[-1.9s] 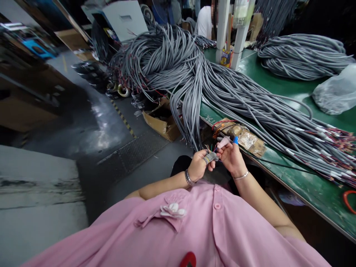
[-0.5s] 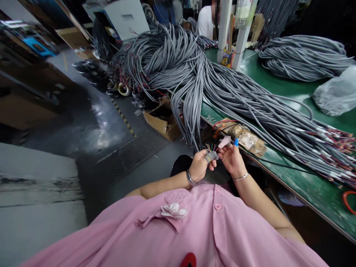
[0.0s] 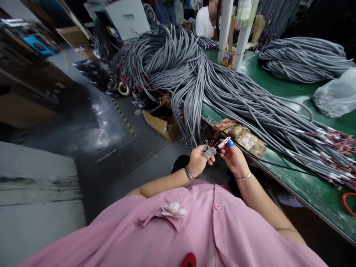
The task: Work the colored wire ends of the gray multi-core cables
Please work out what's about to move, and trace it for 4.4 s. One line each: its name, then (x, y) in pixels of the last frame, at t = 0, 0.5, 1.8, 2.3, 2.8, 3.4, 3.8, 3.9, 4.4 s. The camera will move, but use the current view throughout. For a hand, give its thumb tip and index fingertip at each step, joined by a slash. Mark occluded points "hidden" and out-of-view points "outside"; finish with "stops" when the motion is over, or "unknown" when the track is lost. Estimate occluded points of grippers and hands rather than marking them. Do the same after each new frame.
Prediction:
right hand: (229, 141)/(225, 144) (230, 141)/(224, 146) (216, 154)/(216, 156) (217, 153)/(218, 157) (230, 143)/(225, 147) (233, 139)/(225, 143) (230, 140)/(224, 144) stops

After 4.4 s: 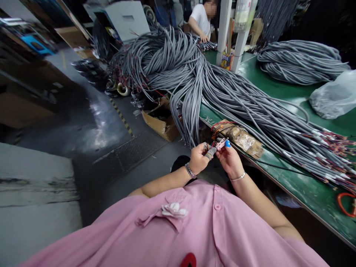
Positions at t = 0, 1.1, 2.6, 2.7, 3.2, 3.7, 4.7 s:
gray multi-core cable with fanned wires: (210, 149) (195, 156) hidden hidden hidden hidden hidden
bunch of gray multi-core cables: hidden hidden (258, 132) (260, 133) (260, 130) (256, 132) (267, 126)
left hand: (215, 150)/(212, 152) (200, 154)/(199, 154) (250, 132)/(252, 126) (252, 133)/(254, 127) (251, 132)/(253, 128) (249, 130)/(251, 129) (258, 126)/(262, 122)
right hand: (227, 142)/(222, 144) (243, 165)/(237, 162) (268, 142)/(265, 137) (268, 142)/(265, 137) (271, 147)/(266, 143) (266, 155)/(262, 152) (264, 157)/(260, 157)

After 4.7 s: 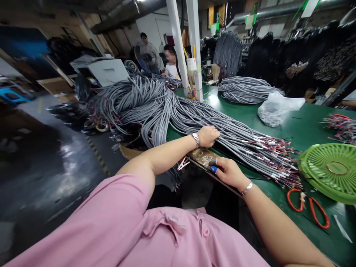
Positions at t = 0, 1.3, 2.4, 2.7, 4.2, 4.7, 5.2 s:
bunch of gray multi-core cables: (220, 140) (202, 177) (148, 179) (152, 185) (151, 188) (153, 192) (162, 185)
left hand: (213, 141)/(216, 138) (181, 191)/(179, 180) (161, 203)/(167, 194) (157, 197)/(164, 199) unknown
right hand: (214, 169)/(212, 170) (188, 184)/(185, 176) (130, 190)/(129, 189) (152, 187)/(150, 183) (144, 198)/(155, 192) (147, 198)/(149, 190) (152, 194)/(153, 180)

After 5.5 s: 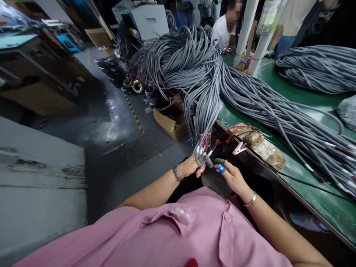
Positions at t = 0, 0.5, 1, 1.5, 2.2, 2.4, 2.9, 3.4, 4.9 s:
bunch of gray multi-core cables: (201, 153) (208, 156) (213, 157) (211, 155) (213, 156) (215, 157) (208, 155) (209, 156) (207, 154)
left hand: (207, 157)/(208, 170) (217, 161)/(215, 174) (222, 163)/(218, 172) (223, 162)/(218, 168) (223, 164)/(219, 168) (225, 166)/(219, 171) (220, 161)/(219, 165) (221, 162)/(218, 168) (218, 161)/(217, 166)
right hand: (220, 167)/(215, 162) (220, 161)/(219, 163) (226, 162)/(225, 161) (226, 160)/(227, 163) (223, 161)/(225, 162) (224, 162)/(224, 163) (225, 161)/(225, 164) (224, 160)/(223, 158) (225, 166)/(223, 164)

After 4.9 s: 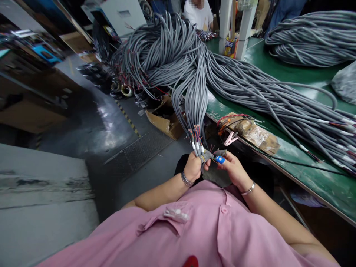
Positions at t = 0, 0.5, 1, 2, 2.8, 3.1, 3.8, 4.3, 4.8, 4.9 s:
bunch of gray multi-core cables: (198, 149) (201, 152) (201, 151) (210, 155) (210, 143) (211, 143) (207, 144) stops
left hand: (210, 154)/(210, 159) (214, 159)/(210, 166) (213, 155)/(211, 161) (219, 166)/(213, 171) (218, 149)/(220, 153) (220, 150)/(221, 154) (219, 150)/(220, 153) (220, 151)/(220, 155) (220, 148)/(220, 153) (220, 148)/(220, 153)
right hand: (217, 158)/(216, 156) (215, 156)/(218, 159) (217, 156)/(219, 159) (218, 157)/(220, 159) (240, 135)/(228, 140) (239, 134)/(230, 139) (238, 136)/(229, 139) (243, 135)/(230, 139) (237, 137)/(231, 140) (237, 137)/(230, 140)

